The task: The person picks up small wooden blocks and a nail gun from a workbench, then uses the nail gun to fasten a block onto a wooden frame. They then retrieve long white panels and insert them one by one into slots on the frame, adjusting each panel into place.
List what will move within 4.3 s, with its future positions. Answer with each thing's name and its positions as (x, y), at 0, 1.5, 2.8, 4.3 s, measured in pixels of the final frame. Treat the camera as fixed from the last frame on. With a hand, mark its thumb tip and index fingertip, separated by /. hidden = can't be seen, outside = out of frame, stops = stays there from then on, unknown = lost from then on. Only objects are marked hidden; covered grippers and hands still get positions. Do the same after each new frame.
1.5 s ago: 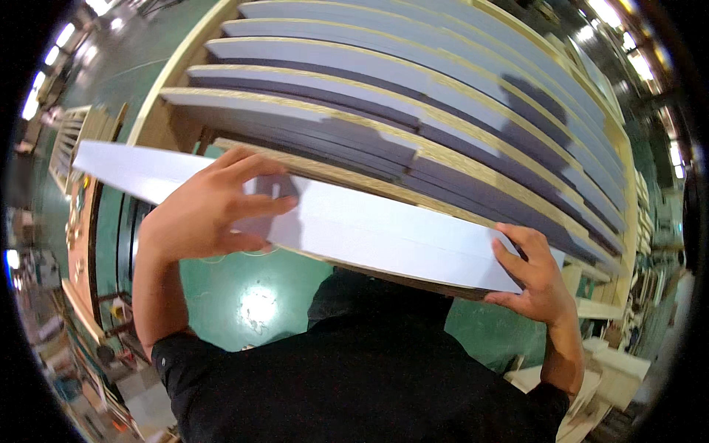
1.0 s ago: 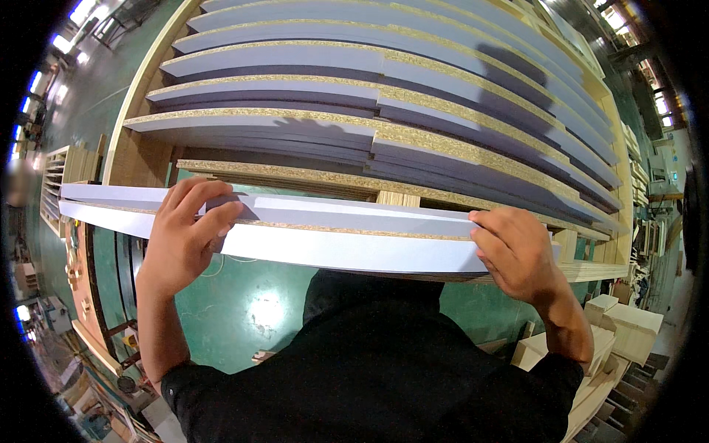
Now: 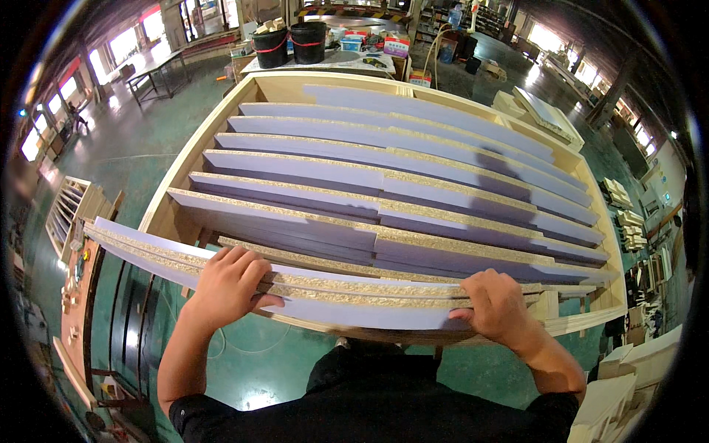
first pair of long white chipboard strips: (310, 291) (284, 297) (294, 284) (477, 213)
left hand: (282, 305)/(263, 273) (291, 308)/(297, 281) (252, 290)/(261, 263) (373, 212)/(380, 196)
right hand: (449, 319)/(464, 291) (595, 273)/(599, 256) (538, 300)/(539, 280) (530, 240)/(530, 224)

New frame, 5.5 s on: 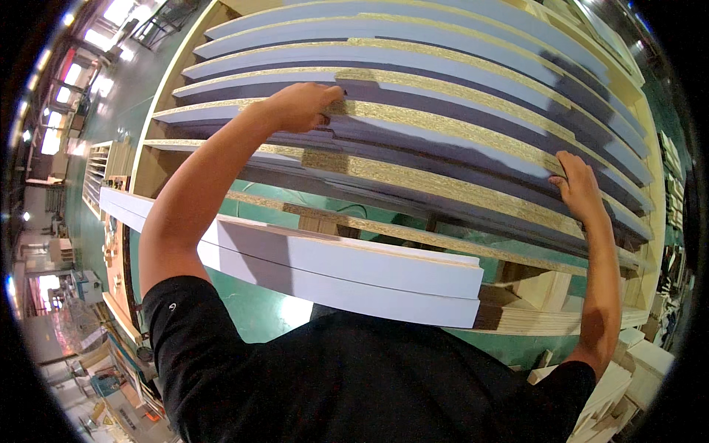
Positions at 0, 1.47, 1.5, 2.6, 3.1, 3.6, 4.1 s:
first pair of long white chipboard strips: (482, 135) (558, 166) (559, 165) (554, 166) (556, 166) (484, 137) (480, 130)
left hand: (324, 122)/(334, 101) (292, 123)/(302, 98) (293, 122)/(303, 98) (290, 118)/(304, 95) (295, 120)/(303, 99) (303, 126)/(305, 105) (331, 123)/(332, 103)
right hand: (557, 178)/(560, 155) (619, 208)/(622, 201) (619, 209)/(622, 202) (623, 209)/(622, 199) (623, 209)/(623, 201) (582, 193)/(588, 149) (570, 180)/(571, 157)

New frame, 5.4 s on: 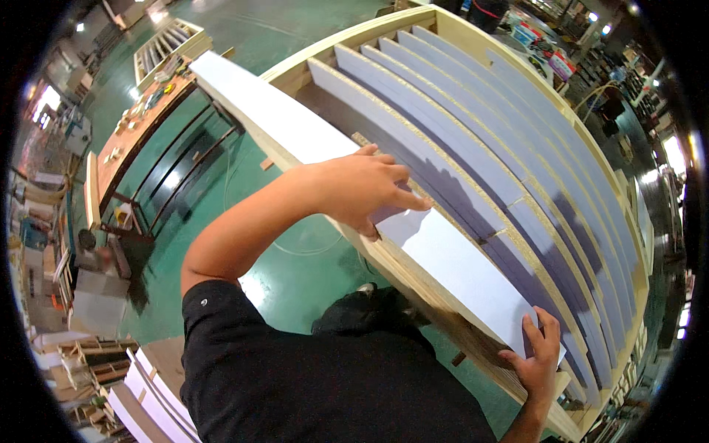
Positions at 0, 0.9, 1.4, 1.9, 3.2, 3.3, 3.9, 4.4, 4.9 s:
second pair of long white chipboard strips: (382, 199) (400, 214) (380, 198) (389, 205) (367, 251) (360, 275) (346, 370) (337, 355) (257, 284)
left hand: (368, 233)/(424, 205) (372, 210)/(396, 198) (365, 233)/(403, 200) (364, 229)/(402, 202) (345, 280)/(380, 241) (330, 301)/(368, 263) (317, 355)/(326, 337) (327, 356)/(339, 340) (325, 335)/(328, 323)
right hand: (497, 357)/(524, 319) (507, 338)/(525, 321) (496, 347)/(526, 321) (492, 360)/(531, 325) (511, 397)/(529, 365) (503, 414)/(519, 383) (433, 427)/(435, 410) (407, 409)/(409, 398) outside

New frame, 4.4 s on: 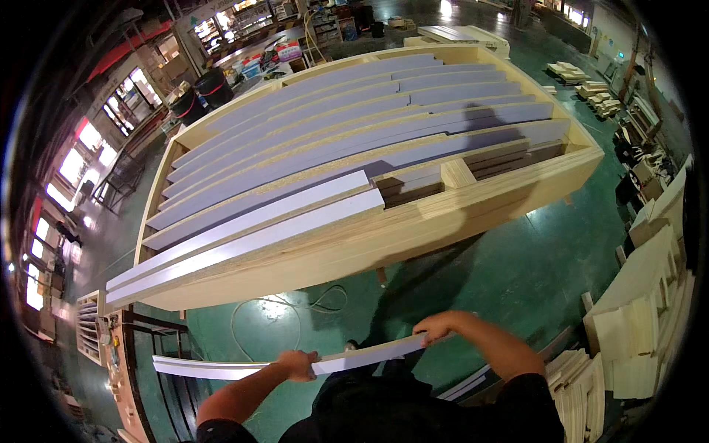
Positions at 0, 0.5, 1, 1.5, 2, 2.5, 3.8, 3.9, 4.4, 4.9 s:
second pair of long white chipboard strips: (305, 367) (252, 387) (296, 384) (300, 382) (288, 367) (290, 356) (181, 258) (186, 251) (195, 262) (212, 259)
stack of long white chipboard strips: (244, 238) (244, 238) (195, 262) (187, 262) (153, 277) stops
left hand: (315, 377)/(314, 361) (328, 372)/(325, 365) (320, 379)/(317, 378) (324, 380)/(324, 379) (312, 369)/(318, 363) (309, 359)/(313, 349) (171, 270)/(170, 252) (176, 262)/(176, 244) (190, 270)/(187, 252) (189, 271)/(185, 251)
right hand: (423, 345)/(417, 337) (162, 381)/(159, 371) (244, 269)/(222, 227) (252, 263)/(236, 225) (326, 366)/(325, 346) (339, 359)/(341, 346) (287, 241)/(286, 209) (290, 228)/(285, 199) (303, 224)/(290, 202) (373, 191)/(351, 174)

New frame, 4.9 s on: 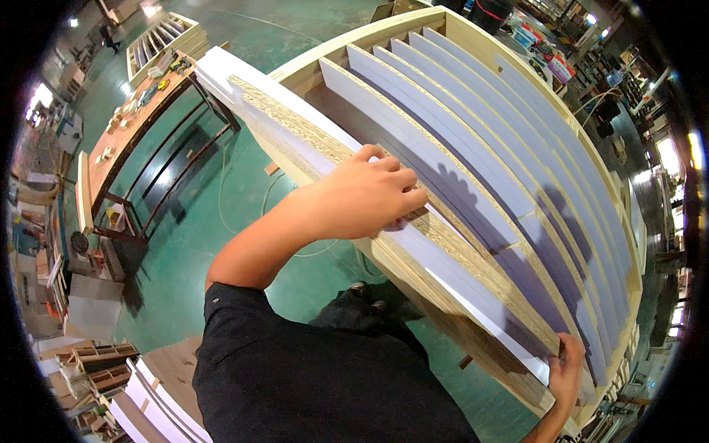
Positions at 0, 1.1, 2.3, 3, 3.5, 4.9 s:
second pair of long white chipboard strips: (415, 221) (469, 271) (426, 232) (610, 262) (595, 259) (575, 253)
left hand: (395, 225)/(421, 202) (399, 235)/(428, 207) (415, 240)/(429, 213) (516, 126)/(536, 118) (542, 172)/(553, 164) (541, 212)/(547, 203)
right hand: (551, 365)/(562, 338) (515, 345)/(536, 312) (532, 369)/(558, 334) (607, 288)/(618, 282) (596, 274)/(602, 271) (589, 292)/(597, 280)

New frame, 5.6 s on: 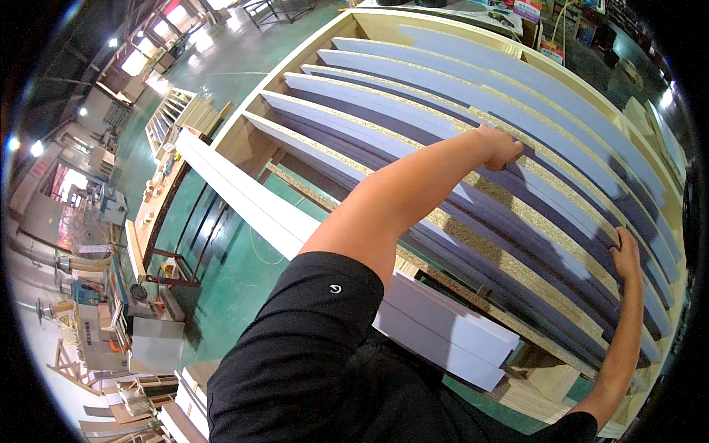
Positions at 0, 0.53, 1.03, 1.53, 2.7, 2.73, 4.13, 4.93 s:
second pair of long white chipboard strips: (576, 199) (558, 186) (555, 186) (549, 184) (569, 204) (570, 206) (504, 194) (504, 194)
stack of long white chipboard strips: (360, 277) (360, 277) (360, 277) (360, 277) (360, 277) (360, 277) (360, 277) (269, 199)
left hand: (499, 166)/(511, 152) (437, 131)/(452, 123) (432, 128)/(438, 120) (420, 121)/(430, 114) (448, 147)/(457, 128) (449, 146)/(458, 128) (404, 261)/(441, 219) (269, 219)/(294, 186)
right hand: (612, 250)/(621, 231) (609, 249)/(620, 236) (614, 249)/(624, 233) (616, 250)/(625, 237) (610, 259)/(617, 239) (610, 260)/(617, 240) (487, 343)/(510, 290) (415, 313)/(419, 253)

